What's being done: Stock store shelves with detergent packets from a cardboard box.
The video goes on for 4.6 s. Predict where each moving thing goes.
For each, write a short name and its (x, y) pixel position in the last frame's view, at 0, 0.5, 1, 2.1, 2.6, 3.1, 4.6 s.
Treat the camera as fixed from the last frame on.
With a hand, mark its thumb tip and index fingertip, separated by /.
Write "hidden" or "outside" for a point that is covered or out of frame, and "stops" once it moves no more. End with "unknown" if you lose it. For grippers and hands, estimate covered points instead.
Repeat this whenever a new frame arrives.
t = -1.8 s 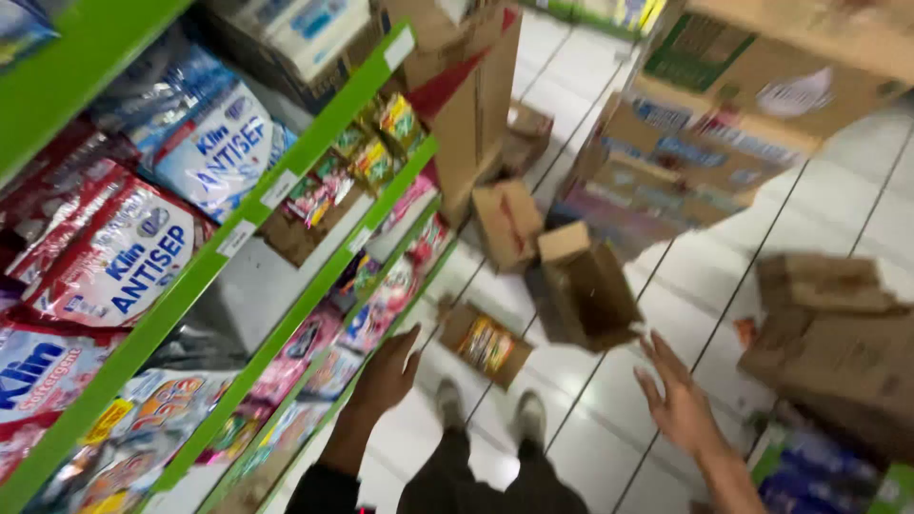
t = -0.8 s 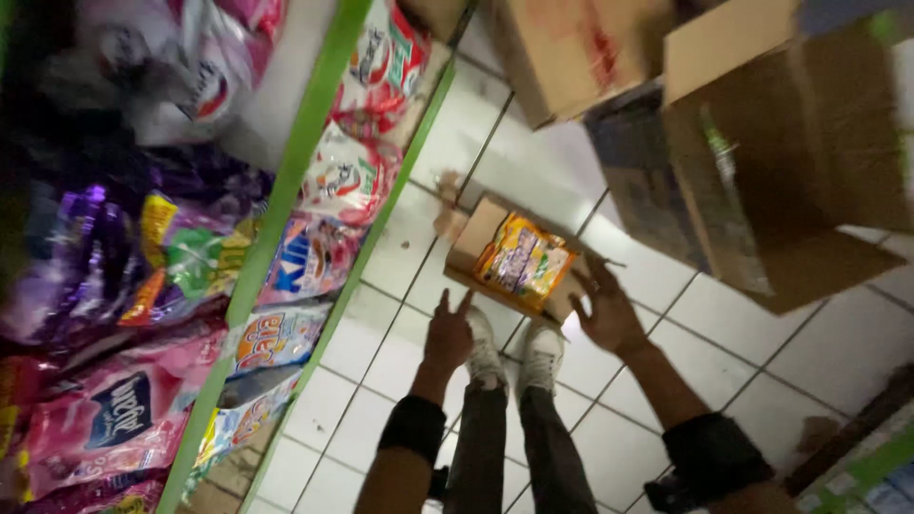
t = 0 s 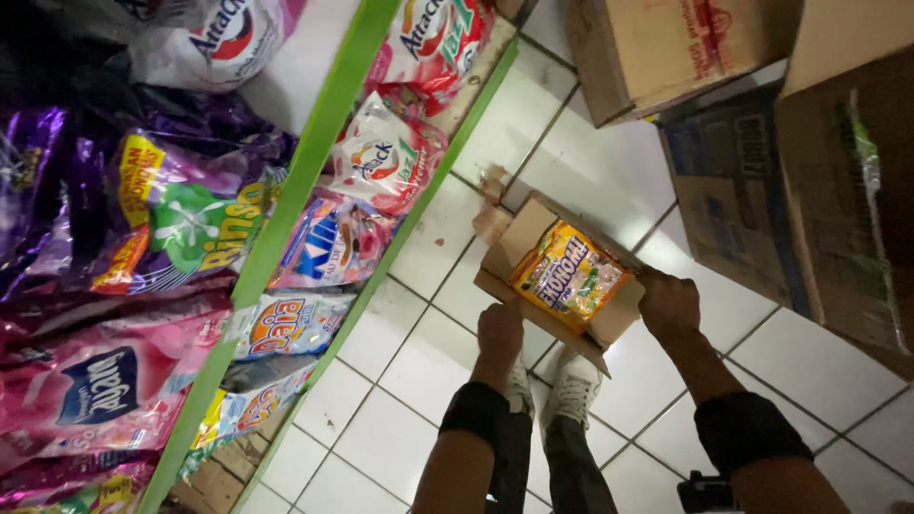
open cardboard box with orange detergent packets: (563, 276) (595, 289) (691, 386) (689, 411) stops
plain sealed cardboard box with red tape: (683, 43) (683, 43) (683, 43) (642, 27) (640, 45) (592, 139) outside
left hand: (521, 315)/(517, 309) (538, 312)/(542, 312) (637, 403)/(635, 400) (623, 147)/(620, 77) (618, 82)/(572, 45) (526, 205)/(506, 169) outside
right hand: (652, 293)/(639, 277) (695, 321)/(683, 306) (760, 464)/(760, 453) (716, 50)/(794, 5) (688, 103)/(774, 77) (590, 236)/(610, 228) outside/(488, 489)

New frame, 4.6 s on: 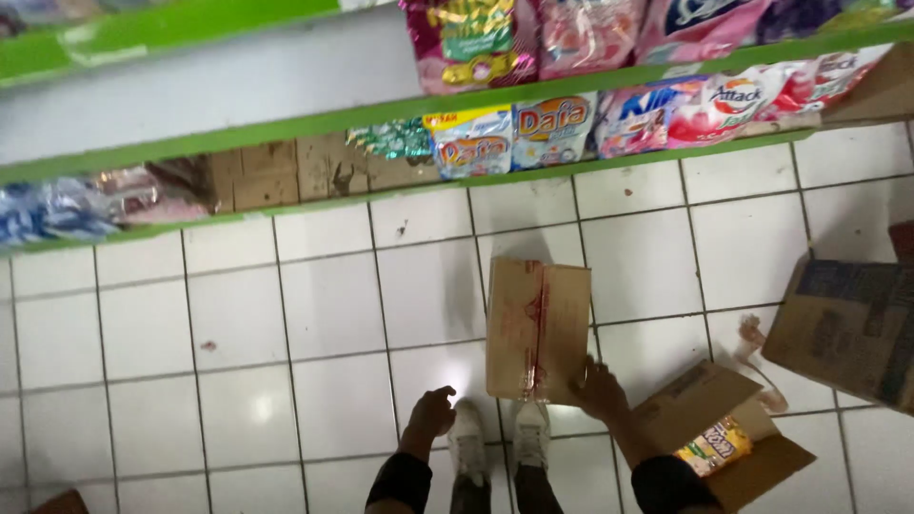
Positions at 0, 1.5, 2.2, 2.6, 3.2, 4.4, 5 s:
plain sealed cardboard box with red tape: (538, 330) (538, 318) (566, 283) (581, 265) stops
left hand: (453, 410)/(455, 393) (498, 403)/(483, 365) (556, 363)/(562, 323) (540, 400)/(551, 365) outside unknown
right hand: (568, 381)/(586, 362) (544, 414)/(550, 346) (647, 303)/(644, 283) (821, 433)/(828, 408) unknown

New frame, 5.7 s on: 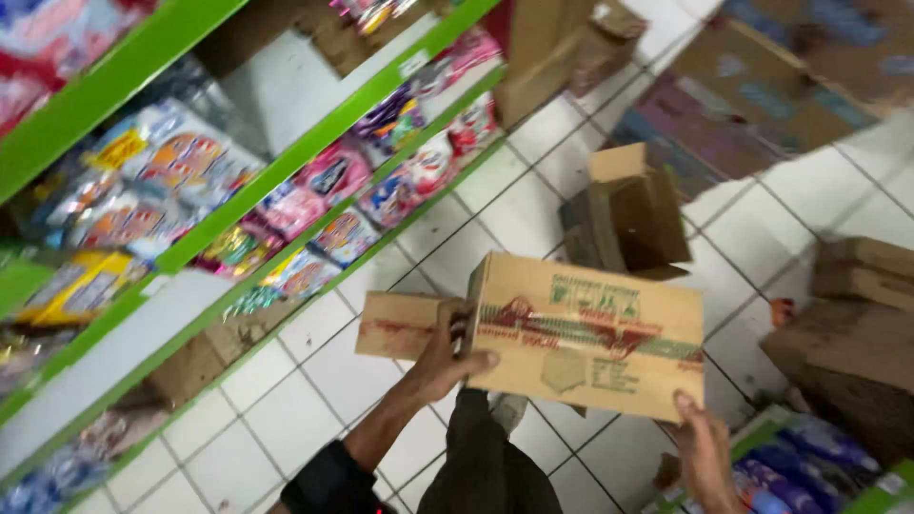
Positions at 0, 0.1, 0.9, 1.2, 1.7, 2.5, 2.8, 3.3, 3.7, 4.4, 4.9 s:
Ekonomi cardboard box with green and red print: (586, 336) (528, 346) (374, 335) (377, 337) (374, 328) (378, 337) (383, 338) (372, 328) (382, 328) (380, 328) (372, 326)
left hand: (492, 357)/(472, 305) (449, 376)/(428, 333) (353, 361)/(342, 337) (350, 356)/(340, 332) (358, 339)/(340, 318) (356, 335)/(341, 315) (360, 339)/(348, 321) (349, 339)/(350, 325) (348, 343)/(353, 333) (366, 347)/(348, 319) (385, 334)/(368, 302)
right hand: (688, 395)/(670, 384) (630, 396)/(619, 389) (433, 360)/(436, 351) (446, 354)/(450, 344) (425, 326)/(438, 319) (437, 328)/(445, 318) (433, 324)/(445, 312) (419, 328)/(440, 304) (442, 331)/(458, 296) (444, 324)/(441, 333) (393, 364)/(411, 344)

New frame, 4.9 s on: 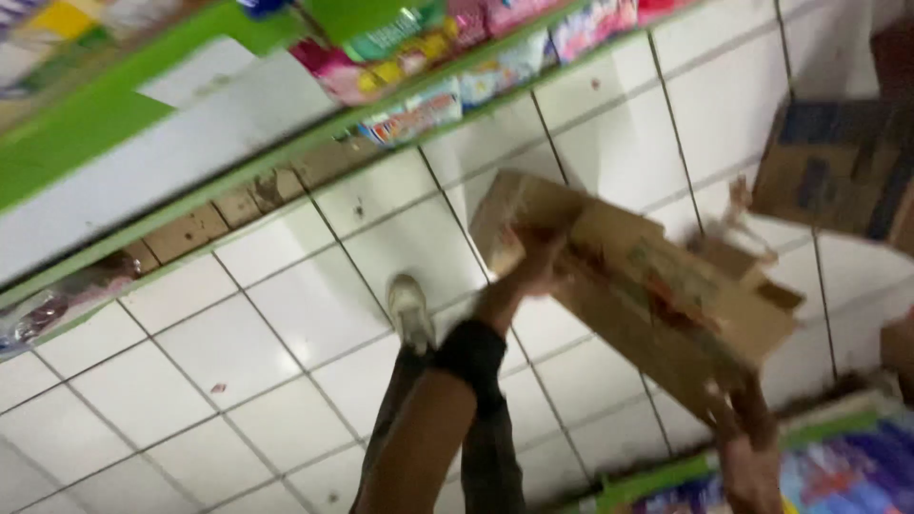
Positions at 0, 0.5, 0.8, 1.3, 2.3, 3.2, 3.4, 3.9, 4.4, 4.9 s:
Ekonomi cardboard box with green and red print: (664, 303) (636, 279) (615, 284) (621, 311) (643, 302) (642, 305) (662, 303) (669, 289) (662, 299) (650, 298)
left hand: (576, 276)/(571, 218) (575, 266)/(571, 252) (574, 324)/(537, 251) (589, 299)/(578, 259) (608, 275)/(596, 249) (597, 277)/(592, 251) (619, 283)/(586, 255) (657, 289)/(646, 272) (640, 270)/(626, 269) (639, 282)/(635, 275)
right hand: (711, 392)/(728, 351) (620, 347)/(649, 296) (597, 329)/(700, 221) (679, 304)/(686, 311) (690, 266)/(693, 244) (699, 276)/(703, 243) (721, 283)/(757, 262) (698, 278)/(708, 257) (705, 269)/(707, 267) (701, 269)/(708, 263)

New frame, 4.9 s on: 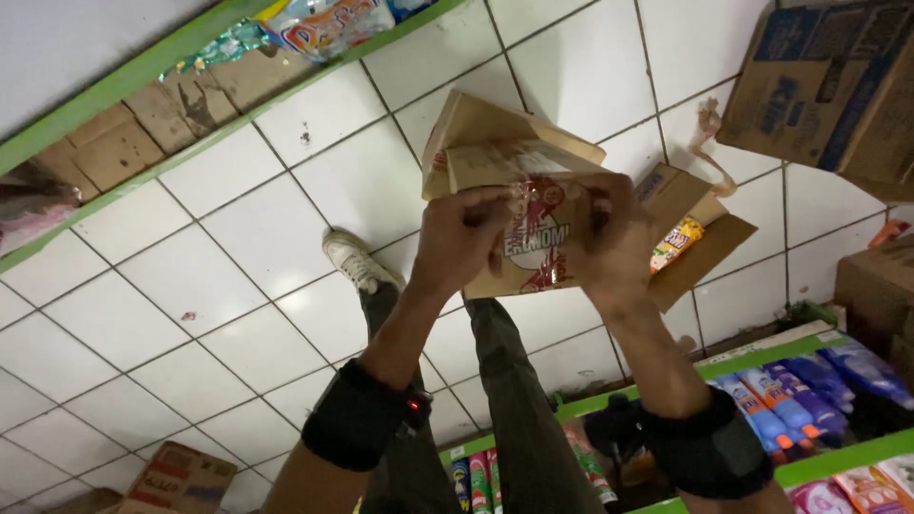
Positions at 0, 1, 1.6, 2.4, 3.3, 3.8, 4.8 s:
Ekonomi cardboard box with green and red print: (527, 223) (533, 225) (536, 232) (538, 231) (530, 233) (527, 238) (530, 245)
left hand: (512, 205)/(516, 199) (524, 215)/(518, 214) (529, 217)/(514, 220) (536, 218)/(529, 213) (514, 239)/(515, 249) (523, 264)/(511, 278) (524, 283)/(514, 300)
right hand: (579, 192)/(586, 185) (574, 199)/(574, 194) (570, 211)/(580, 207) (567, 216)/(575, 214) (562, 220)/(573, 212) (554, 239)/(564, 227) (563, 269)/(564, 242)

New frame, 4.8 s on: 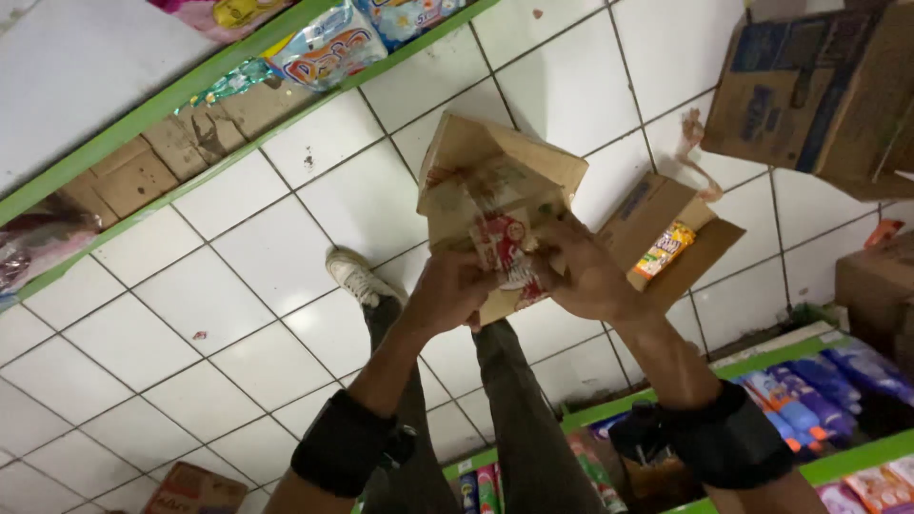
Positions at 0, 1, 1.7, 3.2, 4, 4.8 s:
Ekonomi cardboard box with green and red print: (503, 240) (502, 263) (498, 264) (505, 187) (504, 182) (496, 165)
left hand: (499, 275)/(491, 291) (497, 299)/(493, 301) (427, 253)/(402, 218) (471, 258)/(482, 198) (483, 265)/(487, 187) (502, 270)/(485, 184)
right hand: (534, 261)/(533, 235) (525, 300)/(523, 283) (546, 290)/(556, 242) (506, 297)/(517, 264) (509, 272)/(493, 281) (529, 181)/(512, 189)

